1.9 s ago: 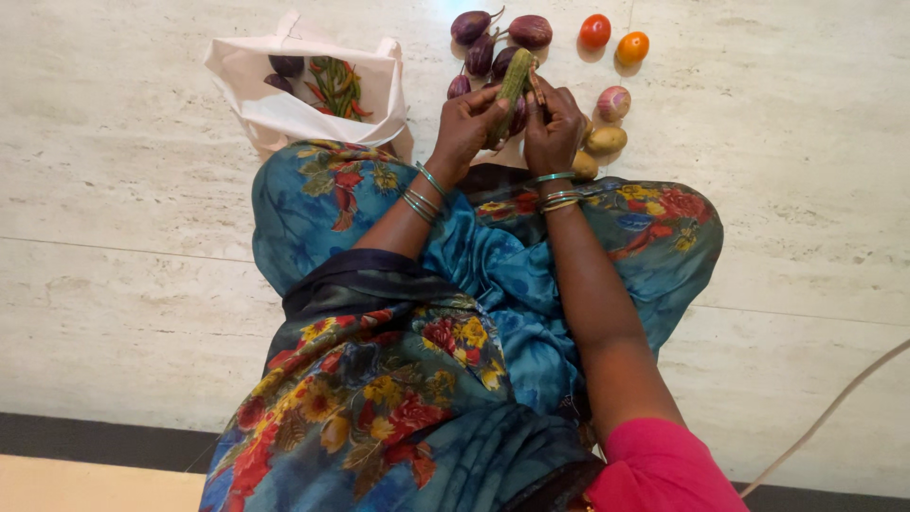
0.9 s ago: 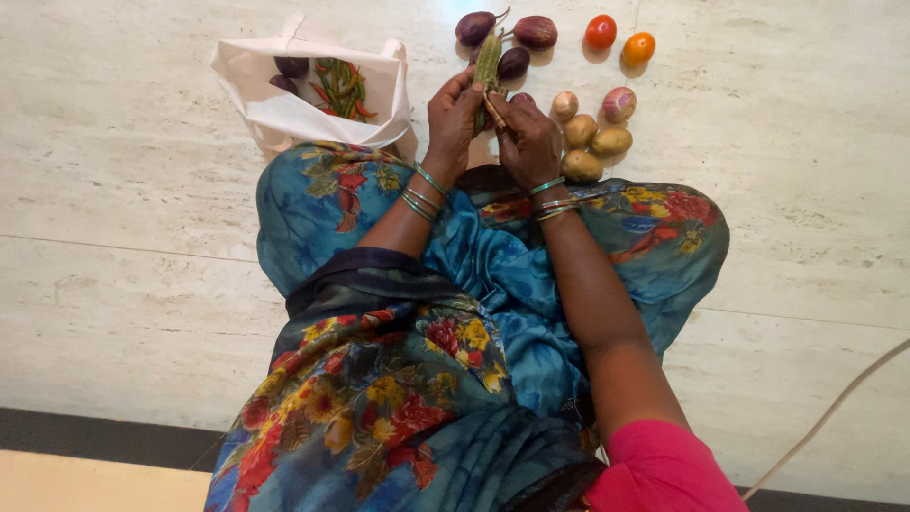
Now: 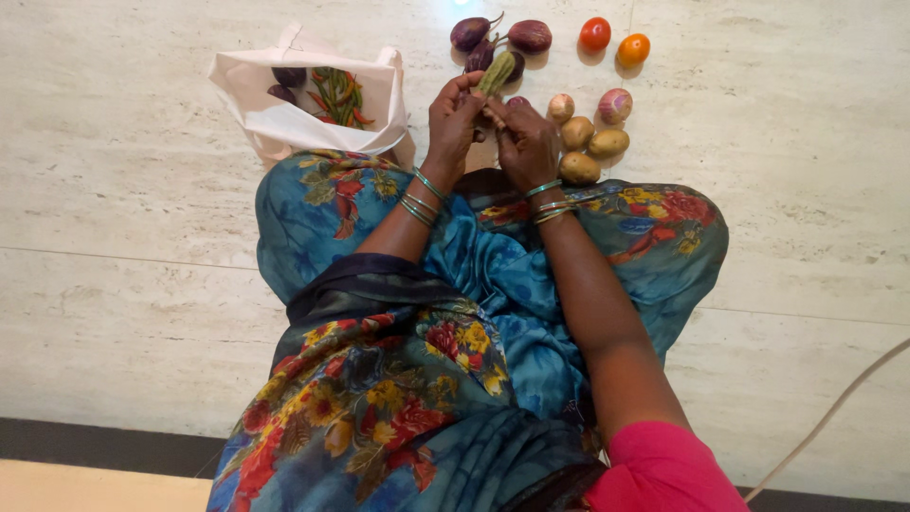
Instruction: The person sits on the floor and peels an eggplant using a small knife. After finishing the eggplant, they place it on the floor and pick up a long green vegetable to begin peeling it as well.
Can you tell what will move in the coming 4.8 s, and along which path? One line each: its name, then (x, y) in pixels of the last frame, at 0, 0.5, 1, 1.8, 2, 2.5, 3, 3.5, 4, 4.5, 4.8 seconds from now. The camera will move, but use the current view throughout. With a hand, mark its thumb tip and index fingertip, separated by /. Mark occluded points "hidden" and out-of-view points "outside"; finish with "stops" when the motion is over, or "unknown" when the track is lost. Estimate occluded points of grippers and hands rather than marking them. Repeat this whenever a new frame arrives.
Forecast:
long green ridged vegetable: (488, 88) (484, 101) (489, 109) (489, 100) (487, 100) (485, 91) (479, 98) (495, 116) (467, 100) (495, 113) (477, 99)
left hand: (482, 91)/(486, 75) (487, 102)/(488, 77) (488, 99)/(493, 78) (494, 96)/(492, 75) (473, 85)/(490, 73) (477, 91)/(480, 66) (482, 99)/(479, 74) (494, 100)/(498, 85) (454, 86)/(458, 72) (487, 100)/(493, 84) (470, 90)/(470, 73)
right hand: (500, 126)/(488, 97) (499, 119)/(491, 95) (507, 111)/(503, 89) (506, 110)/(504, 86) (502, 109)/(500, 85) (498, 120)/(489, 96) (499, 122)/(490, 91) (507, 109)/(507, 83) (476, 140)/(464, 117) (505, 113)/(503, 89) (486, 124)/(482, 96)

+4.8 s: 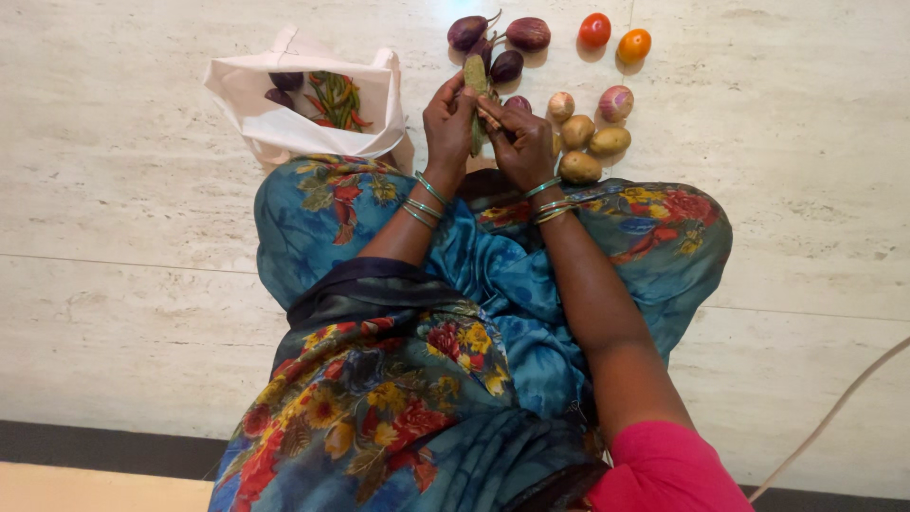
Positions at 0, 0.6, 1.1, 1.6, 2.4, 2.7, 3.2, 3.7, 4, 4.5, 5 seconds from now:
long green ridged vegetable: (476, 98) (498, 111) (487, 95) (502, 103) (497, 109) (477, 96) (499, 111) (488, 103) (501, 111) (488, 102) (488, 100)
left hand: (470, 89)/(470, 72) (496, 99)/(499, 79) (475, 93)/(479, 69) (496, 102)/(495, 80) (498, 103)/(493, 72) (474, 92)/(463, 64) (499, 109)/(496, 78) (485, 99)/(481, 68) (503, 109)/(498, 75) (488, 98)/(480, 68) (489, 100)/(477, 66)
right hand: (486, 123)/(481, 95) (506, 108)/(508, 78) (492, 118)/(486, 98) (507, 109)/(505, 85) (507, 106)/(509, 80) (494, 121)/(492, 101) (510, 104)/(511, 80) (500, 113)/(498, 93) (512, 103)/(515, 78) (500, 110)/(500, 91) (500, 108)/(499, 89)

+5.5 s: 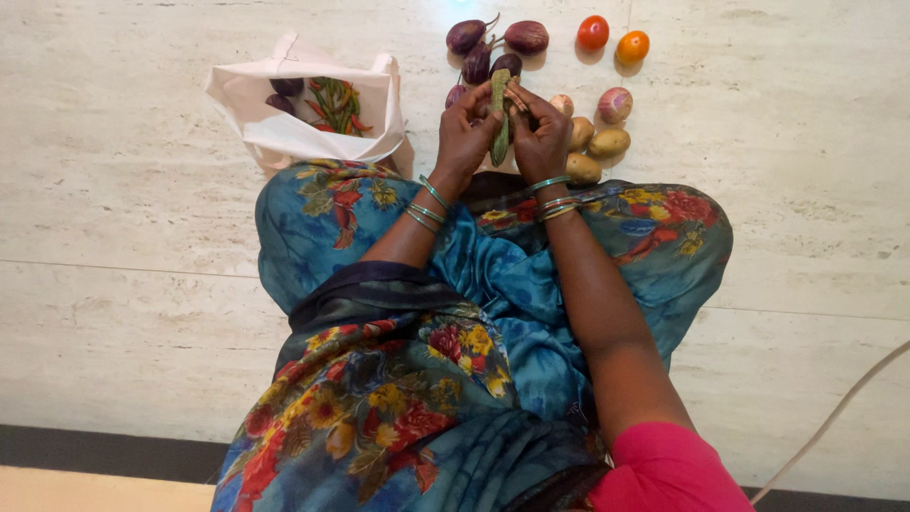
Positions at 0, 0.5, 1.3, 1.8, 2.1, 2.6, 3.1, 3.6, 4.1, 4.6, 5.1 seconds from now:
long green ridged vegetable: (500, 115) (505, 115) (505, 114) (483, 98) (505, 97) (488, 87) (503, 102) (498, 96) (488, 89) (510, 103) (498, 93)
left hand: (501, 115)/(497, 83) (505, 116)/(502, 84) (508, 112)/(504, 78) (485, 98)/(473, 64) (508, 109)/(509, 64) (491, 93)/(478, 57) (507, 113)/(498, 73) (502, 109)/(492, 73) (489, 99)/(480, 68) (512, 114)/(510, 85) (502, 103)/(495, 72)
right hand: (511, 108)/(512, 84) (519, 107)/(520, 82) (517, 106)/(517, 80) (497, 117)/(495, 98) (518, 109)/(520, 85) (502, 123)/(501, 106) (517, 112)/(516, 89) (536, 100)/(541, 78) (504, 116)/(502, 94) (523, 103)/(526, 79) (511, 110)/(511, 91)

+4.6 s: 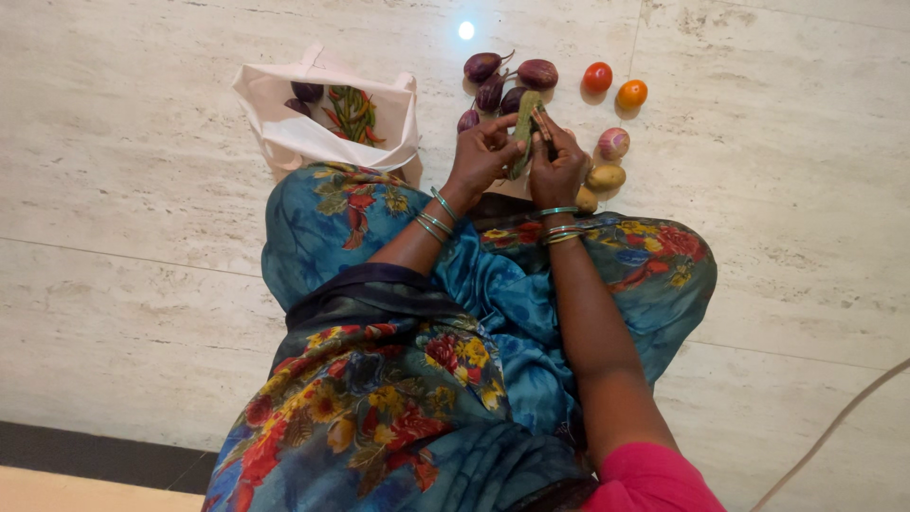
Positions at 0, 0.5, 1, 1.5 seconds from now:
long green ridged vegetable: (523, 132) (514, 122) (506, 120) (525, 135)
left hand: (524, 143)/(523, 116) (516, 131)/(512, 103) (512, 124)/(500, 101) (524, 143)/(526, 136)
right hand: (537, 133)/(541, 112) (525, 138)/(527, 121) (522, 141)/(521, 122) (540, 133)/(543, 114)

